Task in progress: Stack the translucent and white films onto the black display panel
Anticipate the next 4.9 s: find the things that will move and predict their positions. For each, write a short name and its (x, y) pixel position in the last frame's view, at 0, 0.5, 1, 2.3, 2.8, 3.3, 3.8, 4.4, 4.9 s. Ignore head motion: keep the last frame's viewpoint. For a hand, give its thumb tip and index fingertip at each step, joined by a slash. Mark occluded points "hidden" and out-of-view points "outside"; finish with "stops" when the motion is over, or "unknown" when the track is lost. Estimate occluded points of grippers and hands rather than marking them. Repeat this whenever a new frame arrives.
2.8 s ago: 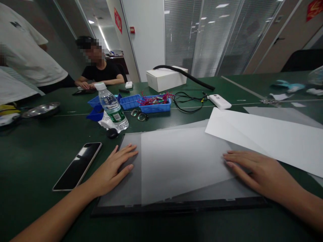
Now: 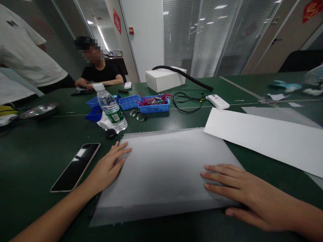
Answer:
translucent film sheet: (164, 173) (165, 171) (169, 167) (166, 168) stops
white film sheet: (269, 137) (269, 137) (269, 137) (235, 144) (231, 146) (216, 153) (203, 160) (202, 156) (191, 159)
black display panel: (167, 167) (167, 165) (102, 200) stops
right hand: (227, 211)/(203, 188) (226, 204)/(205, 186) (233, 170)/(220, 153) (240, 173)/(226, 165) (236, 175)/(227, 167) unknown

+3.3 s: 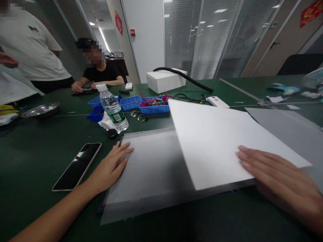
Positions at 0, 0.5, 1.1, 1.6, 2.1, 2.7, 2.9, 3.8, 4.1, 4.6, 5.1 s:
white film sheet: (218, 153) (204, 159) (203, 156) (193, 159) (188, 161) (181, 164) (180, 164) (170, 163) stops

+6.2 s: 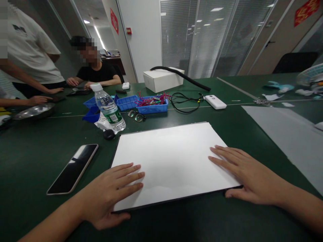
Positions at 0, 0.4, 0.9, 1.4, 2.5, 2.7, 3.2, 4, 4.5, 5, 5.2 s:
white film sheet: (166, 161) (167, 161) (167, 160) (167, 160) (167, 160) (169, 156) (172, 153) (174, 147) stops
black display panel: (174, 201) (175, 200) (175, 199) (174, 200) (174, 200) (174, 195) (175, 190) (175, 180) stops
left hand: (122, 213)/(145, 186) (123, 209)/(144, 187) (124, 213)/(143, 185) (126, 210)/(144, 189) (127, 166)/(128, 152) (125, 164)/(128, 152) (127, 203)/(140, 160) (131, 181)/(138, 158) (133, 181)/(136, 152) (133, 181)/(137, 153) unknown
right hand: (225, 194)/(210, 158) (225, 192)/(210, 159) (226, 192)/(211, 159) (227, 192)/(211, 160) (227, 191)/(211, 160) (226, 187)/(212, 158) (226, 185)/(213, 156) unknown

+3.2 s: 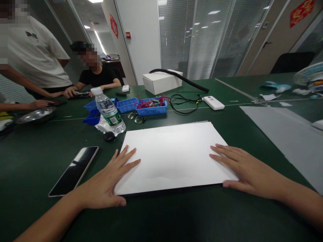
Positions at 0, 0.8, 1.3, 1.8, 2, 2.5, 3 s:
white film sheet: (171, 153) (173, 148) stops
black display panel: (174, 190) (175, 180) stops
left hand: (128, 204)/(140, 161) (131, 182)/(138, 159) (133, 182)/(136, 154) (133, 182)/(137, 154) unknown

